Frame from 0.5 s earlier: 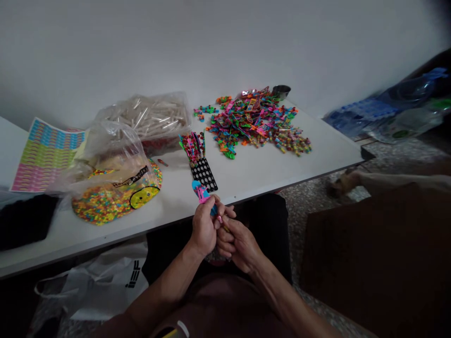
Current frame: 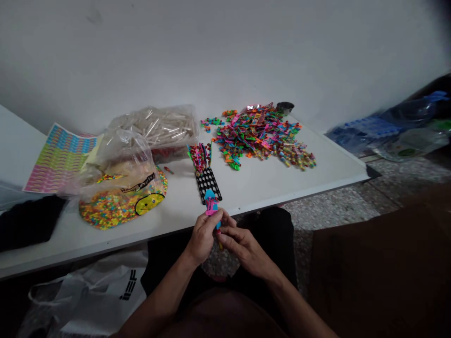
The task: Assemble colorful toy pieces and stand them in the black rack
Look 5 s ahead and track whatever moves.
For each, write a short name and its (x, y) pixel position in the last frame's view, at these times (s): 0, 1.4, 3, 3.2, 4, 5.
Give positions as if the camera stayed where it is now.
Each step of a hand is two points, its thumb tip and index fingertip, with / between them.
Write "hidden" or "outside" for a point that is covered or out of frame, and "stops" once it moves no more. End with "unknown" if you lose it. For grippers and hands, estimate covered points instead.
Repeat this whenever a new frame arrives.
pink and blue toy: (211, 206) (210, 162) hidden hidden hidden hidden
green and blue toy: hidden hidden (221, 176) (216, 181) (193, 193) (193, 195)
left hand: (221, 211)/(228, 220) (211, 200)/(208, 188) (231, 173)/(233, 177) (224, 175)/(226, 179) (194, 187)/(197, 185) (194, 188)/(196, 190)
right hand: (220, 235)/(220, 249) (203, 173)/(205, 173) (234, 183)/(229, 176) (236, 183)/(232, 172) unknown

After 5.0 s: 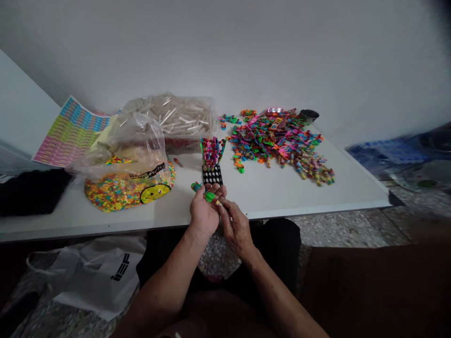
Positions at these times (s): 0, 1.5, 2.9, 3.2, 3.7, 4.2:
green and blue toy: (203, 192) (199, 195) hidden (230, 157) (225, 156) hidden
small candy tube: (218, 203) (217, 210) hidden (218, 167) hidden hidden
left hand: (205, 185)/(208, 187) (209, 192)/(212, 198) (214, 194)/(212, 187) stops

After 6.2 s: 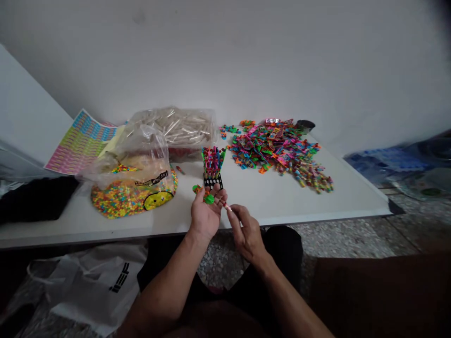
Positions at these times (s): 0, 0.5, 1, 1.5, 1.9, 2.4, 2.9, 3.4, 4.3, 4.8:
green and orange toy: (204, 194) (205, 199) (206, 195) (204, 198) (208, 195) (236, 167) (227, 162) hidden hidden hidden
orange and green toy: hidden hidden hidden hidden hidden hidden hidden hidden (259, 181) (242, 187)
small candy tube: (228, 207) (220, 212) (222, 215) (219, 218) (220, 219) (224, 175) hidden hidden hidden hidden
left hand: (205, 189)/(209, 189) (210, 190)/(211, 194) (218, 193)/(221, 199) (217, 196)/(219, 205) (224, 199)/(224, 208) (219, 200)/(215, 190) (217, 201)/(214, 190) (216, 200)/(213, 189) (249, 198)/(244, 194) (253, 187)/(253, 192)
right hand: (232, 212)/(227, 208) (222, 218)/(217, 214) (226, 216)/(222, 225) (222, 218)/(220, 228) (219, 224)/(214, 222) (225, 172)/(226, 172) (222, 174)/(220, 175) (223, 175)/(222, 175) (264, 181)/(267, 177) (252, 195)/(251, 191)

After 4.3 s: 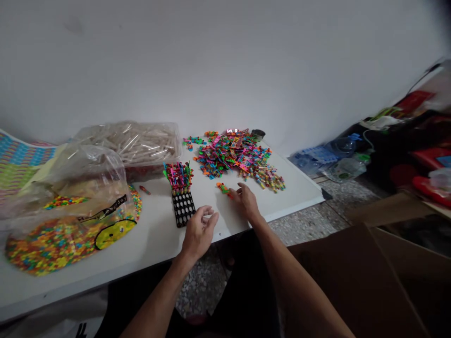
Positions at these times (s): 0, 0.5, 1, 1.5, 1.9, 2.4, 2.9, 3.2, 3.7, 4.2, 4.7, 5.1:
orange and green toy: (226, 191) (209, 201) (185, 208) (171, 214) (167, 219) (167, 220) (169, 219) (169, 218) (165, 223) (205, 191) (190, 189) (189, 193)
small candy tube: hidden hidden hidden (208, 207) (202, 221) (189, 232) (188, 232) (188, 235) (184, 243) (192, 209) (178, 202) (176, 213)
left hand: (216, 213)/(212, 208) (219, 201)/(220, 204) (192, 200)/(194, 207) (173, 205)/(178, 209) (167, 210)/(173, 213) (168, 211)/(172, 215) (174, 209)/(178, 215) (178, 213)/(184, 218) (175, 220)/(181, 232) (175, 219)/(176, 213) (170, 223)/(171, 216) (173, 222)/(180, 218)
right hand: (230, 190)/(233, 186) (220, 208)/(218, 203) (245, 179)/(241, 177) (210, 213)/(208, 205) (199, 224)/(201, 222) (190, 238)/(184, 234) (191, 237)/(184, 234) (191, 238)/(184, 241) (185, 244)/(177, 248) (188, 215)/(190, 212) (175, 204)/(179, 205) (172, 218)/(174, 215)

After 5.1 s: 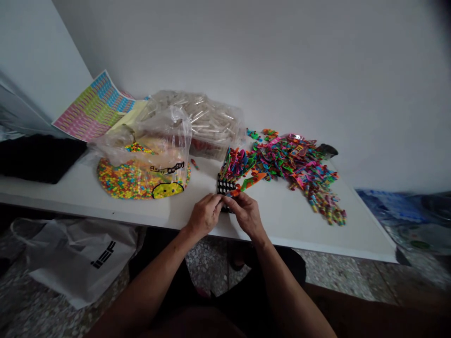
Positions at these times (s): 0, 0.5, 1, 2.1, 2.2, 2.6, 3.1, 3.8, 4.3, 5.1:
orange and green toy: (249, 182) (254, 187) (242, 178) (231, 170) (228, 168) hidden hidden hidden hidden hidden
blue and orange toy: hidden hidden hidden hidden hidden hidden (260, 185) (248, 201) (221, 195) (214, 202)
left hand: (222, 202)/(228, 201) (227, 207)/(232, 205) (222, 211)/(223, 204) (219, 212)/(221, 207) (219, 211)/(222, 206) (220, 209)/(222, 204) (262, 215)/(259, 212) (264, 199)/(259, 203) (229, 190)/(230, 196) (218, 194)/(224, 197)
right hand: (225, 198)/(224, 196) (228, 202)/(227, 202) (226, 185)/(226, 186) (220, 184)/(220, 187) (226, 184)/(225, 183) (257, 174)/(259, 173) (261, 190)/(261, 190) (269, 209)/(266, 202) (292, 181)/(292, 186) (238, 226)/(230, 222)

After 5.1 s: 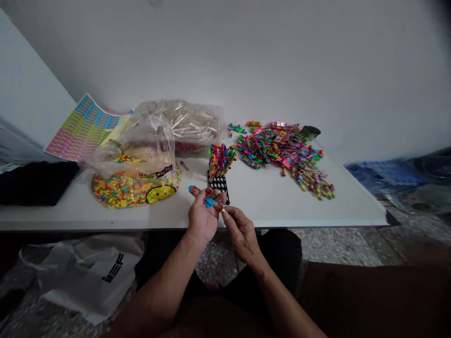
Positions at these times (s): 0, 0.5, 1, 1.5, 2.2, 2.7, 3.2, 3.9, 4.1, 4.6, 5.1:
blue and orange toy: (202, 197) (204, 199) (205, 197) (203, 200) (240, 172) (231, 171) (221, 168) hidden hidden hidden hidden
blue and yellow toy: hidden hidden hidden hidden hidden hidden hidden (253, 161) (253, 165) (231, 200) (225, 205)
small candy tube: (223, 210) (219, 212) (220, 218) (217, 222) (223, 180) hidden hidden hidden hidden hidden hidden
small candy tube: (283, 172) (283, 172) (283, 172) (283, 172) (283, 172) (283, 172) (283, 172) (283, 172) (283, 172) (283, 172) (274, 180)
left hand: (205, 189)/(209, 191) (208, 191)/(211, 194) (213, 194)/(217, 199) (213, 199)/(217, 210) (214, 206)/(215, 200) (215, 207)/(214, 201) (215, 208)/(214, 200) (214, 205)/(214, 200) (214, 205)/(215, 200) (239, 198)/(241, 207) (220, 207)/(228, 197)
right hand: (224, 214)/(219, 212) (222, 216)/(213, 212) (223, 216)/(215, 225) (221, 219)/(215, 234) (222, 181)/(224, 180) (217, 180)/(219, 180) (214, 179)/(216, 181) (251, 164)/(258, 160) (252, 165)/(255, 163) (273, 186)/(268, 187) (271, 181)/(272, 184)

